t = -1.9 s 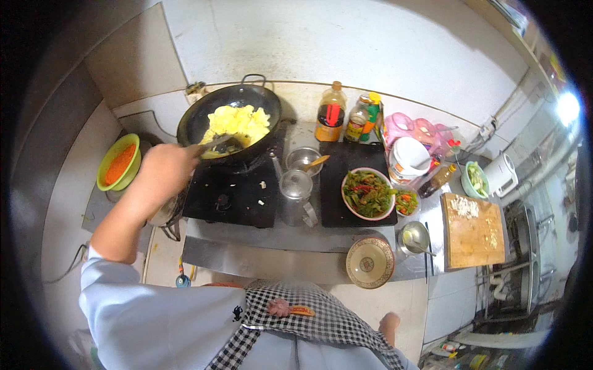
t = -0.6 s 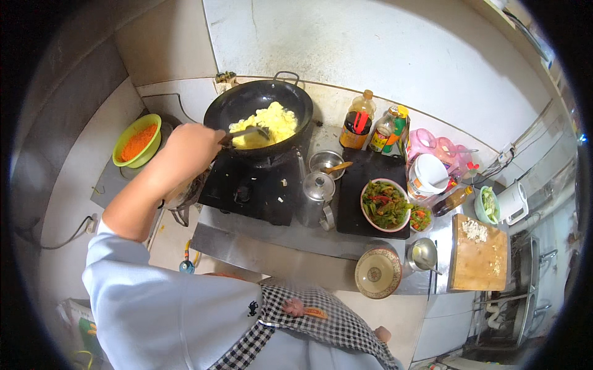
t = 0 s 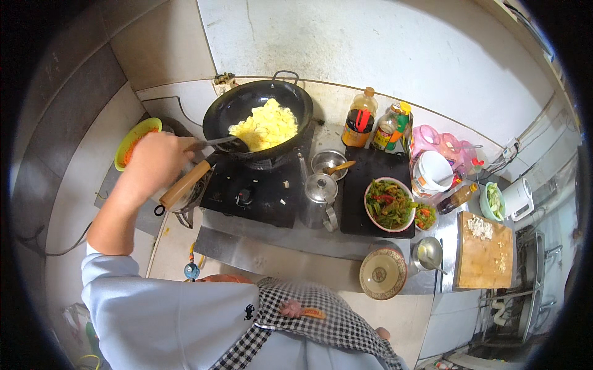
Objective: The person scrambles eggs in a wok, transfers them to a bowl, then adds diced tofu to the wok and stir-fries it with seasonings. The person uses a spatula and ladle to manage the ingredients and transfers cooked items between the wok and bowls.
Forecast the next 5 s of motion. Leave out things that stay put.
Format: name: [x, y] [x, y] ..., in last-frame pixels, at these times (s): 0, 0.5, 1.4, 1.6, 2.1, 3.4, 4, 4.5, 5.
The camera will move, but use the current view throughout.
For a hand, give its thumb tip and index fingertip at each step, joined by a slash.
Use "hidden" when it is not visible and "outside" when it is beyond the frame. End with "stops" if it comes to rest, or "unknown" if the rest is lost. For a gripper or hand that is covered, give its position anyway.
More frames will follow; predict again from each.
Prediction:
metal spatula with wooden handle: [213, 142] [213, 134] [206, 112] [234, 122] [241, 142] [201, 117] [231, 139] stops
black stove knob: [245, 197] [245, 197] [245, 197] [245, 197] [245, 197] [245, 197] [245, 197] [235, 188] [236, 188]
left hand: [191, 152]/[193, 140] [200, 142]/[198, 135] [197, 109]/[191, 121] [222, 116]/[220, 129] [219, 161]/[218, 151] [188, 118]/[182, 121] [223, 135]/[215, 132] [246, 190]/[232, 182] [238, 192]/[234, 180]
right hand: [371, 335]/[374, 337] [370, 333]/[373, 336] [376, 330]/[378, 331] [379, 331]/[380, 332] [389, 312]/[389, 310] [383, 294]/[386, 283] stops

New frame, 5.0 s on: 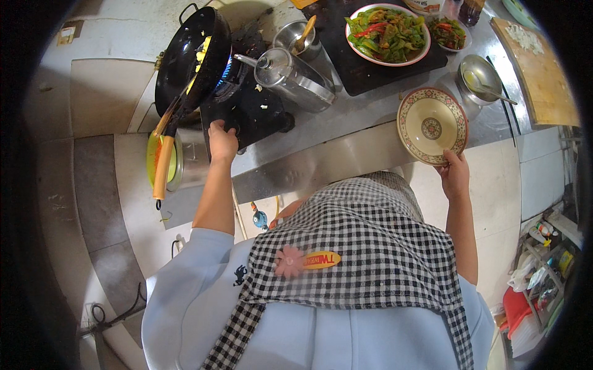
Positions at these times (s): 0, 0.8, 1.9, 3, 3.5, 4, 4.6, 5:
metal spatula with wooden handle: [178, 100] [178, 100] [148, 84] [148, 81] [163, 95] [181, 95] [127, 103] [107, 97]
patterned ceramic bowl: [432, 127] [432, 128] [461, 128] [456, 130] [455, 109] outside [221, 9] [214, 17]
scrambled eggs: [201, 55] [201, 55] [196, 68] [186, 60] [190, 60] [204, 52] [173, 79] [156, 93]
left hand: [232, 130]/[221, 123] [231, 131]/[221, 122] [135, 102]/[129, 103] [128, 91]/[132, 106] [151, 104]/[144, 113] [168, 110]/[171, 114] [117, 125]/[119, 128] [104, 127]/[96, 119]
right hand: [447, 149]/[445, 141] [447, 149]/[445, 142] [463, 163]/[459, 138] [458, 164]/[455, 140] [464, 144]/[454, 118] outside [164, 24]/outside [174, 25]/[184, 26]

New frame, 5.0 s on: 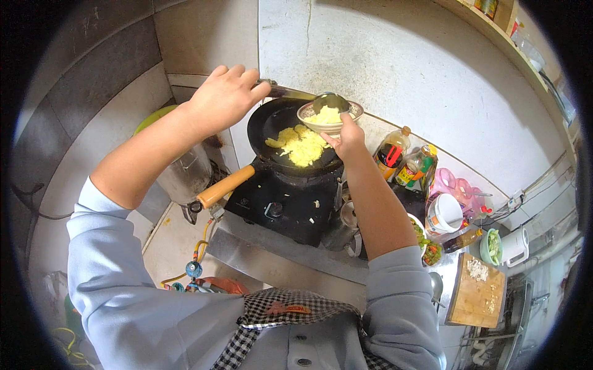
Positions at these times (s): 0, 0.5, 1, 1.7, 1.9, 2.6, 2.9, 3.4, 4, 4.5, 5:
metal spatula with wooden handle: [287, 92] [253, 112] [284, 131] [272, 99] [286, 101] [256, 130] [272, 114] [261, 127] [281, 121] [285, 94] [258, 86]
patterned ceramic bowl: [330, 116] [367, 123] [376, 132] [326, 119] [322, 117] [371, 130] [374, 134] [378, 136] [374, 135] [330, 116] [348, 121]
scrambled eggs: [301, 144] [307, 145] [314, 128] [323, 104] [323, 110] [367, 130] [370, 133] [373, 136] [372, 135] [328, 108] [346, 122]
left hand: [252, 99]/[262, 85] [236, 95]/[225, 90] [274, 132]/[263, 134] [247, 106]/[238, 100] [252, 111]/[264, 93] [242, 109]/[228, 106] [267, 107]/[259, 98] [253, 108]/[241, 101] [263, 122]/[255, 123] [257, 99]/[257, 86] [231, 86]/[226, 81]
right hand: [342, 113]/[337, 116] [376, 124]/[374, 126] [387, 132]/[384, 132] [337, 111]/[337, 118] [334, 116]/[330, 118] [381, 135]/[378, 136] [385, 142]/[381, 142] [391, 145]/[384, 143] [382, 139]/[381, 141] [342, 115]/[338, 118] [358, 129]/[356, 128]

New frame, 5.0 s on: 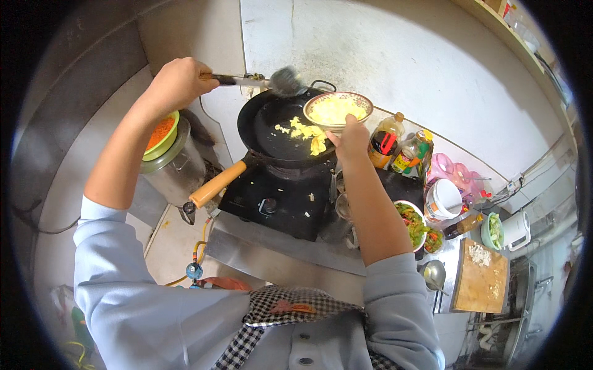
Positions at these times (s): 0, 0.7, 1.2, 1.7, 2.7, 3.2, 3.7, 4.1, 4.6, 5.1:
metal spatula with wooden handle: [241, 81] [267, 101] [282, 129] [269, 104] [240, 125] [288, 117] [290, 115] [285, 89] [269, 83] [281, 126]
patterned ceramic bowl: [338, 110] [395, 136] [391, 138] [368, 127] [367, 122] [388, 137] [380, 133] [360, 121] [350, 119] [405, 158]
scrambled eggs: [336, 111] [392, 136] [389, 138] [367, 127] [363, 121] [383, 136] [376, 133] [357, 120] [347, 118] [400, 157]
left hand: [212, 84]/[208, 79] [237, 92]/[236, 87] [268, 128]/[258, 129] [249, 106]/[239, 103] [225, 108]/[216, 103] [269, 116]/[260, 116] [268, 117]/[261, 117] [250, 99]/[245, 85] [228, 101]/[222, 86] [261, 116]/[250, 112]
right hand: [349, 118]/[347, 117] [405, 147]/[400, 145] [403, 148]/[397, 146] [380, 135]/[375, 135] [379, 131]/[374, 129] [398, 149]/[393, 145] [392, 144]/[387, 142] [369, 129]/[369, 129] [362, 132]/[359, 128] [412, 174]/[410, 169]

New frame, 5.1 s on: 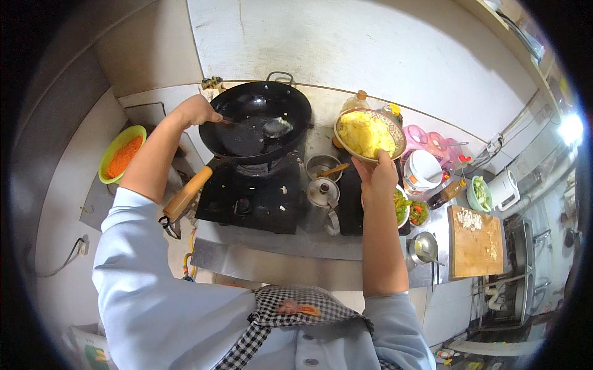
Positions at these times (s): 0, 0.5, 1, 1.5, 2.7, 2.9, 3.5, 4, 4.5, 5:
metal spatula with wooden handle: [241, 125] [259, 94] [450, 206] [493, 238] [443, 238] stops
patterned ceramic bowl: [370, 135] [367, 160] [441, 217] [474, 255] [480, 250] stops
scrambled eggs: [365, 134] [365, 159] [439, 216] [473, 256] [481, 250] stops
steel oil pot with spout: [322, 200] [322, 200] [322, 200] [322, 200] [322, 200] [322, 200] [325, 203] [340, 180] [334, 142] [335, 132]
left hand: [219, 119]/[209, 116] [224, 100]/[215, 96] [386, 205]/[408, 192] [459, 227]/[469, 225] [288, 237]/[286, 230] [245, 208]/[237, 199] [250, 208]/[237, 201] [203, 320]/[199, 314] [205, 322]/[201, 315] [215, 314]/[212, 307]
right hand: [381, 150]/[378, 145] [380, 178]/[376, 171] [444, 234]/[441, 229] [471, 265]/[470, 262] [395, 231]/[391, 226] [352, 222]/[349, 217] [332, 220]/[336, 231] [361, 188]/[364, 197] [330, 119]/[340, 124] [325, 102]/[336, 106]

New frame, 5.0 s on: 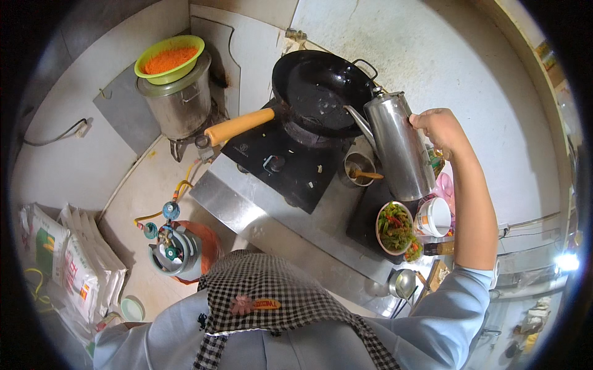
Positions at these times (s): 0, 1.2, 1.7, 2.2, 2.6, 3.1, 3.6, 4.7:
steel oil pot with spout: [399, 145] [414, 145] [397, 159] [366, 195] [356, 194] [354, 198] stops
pair of black chopsticks: [404, 305] [404, 305] [404, 305] [404, 305] [404, 305] [404, 305] [404, 305] [411, 293]
left hand: [196, 256]/[195, 247] [208, 255]/[210, 248] [207, 256]/[209, 250] [195, 258]/[197, 255] [202, 134]/[200, 108] [221, 86]/[217, 70] [217, 111]/[208, 100] [251, 248]/[251, 245]
right hand: [412, 117]/[417, 126] [427, 120]/[433, 132] [414, 166]/[412, 178] [360, 209]/[355, 213] [341, 215]/[344, 213] [336, 340]/[344, 340] outside [397, 294]/[403, 295]

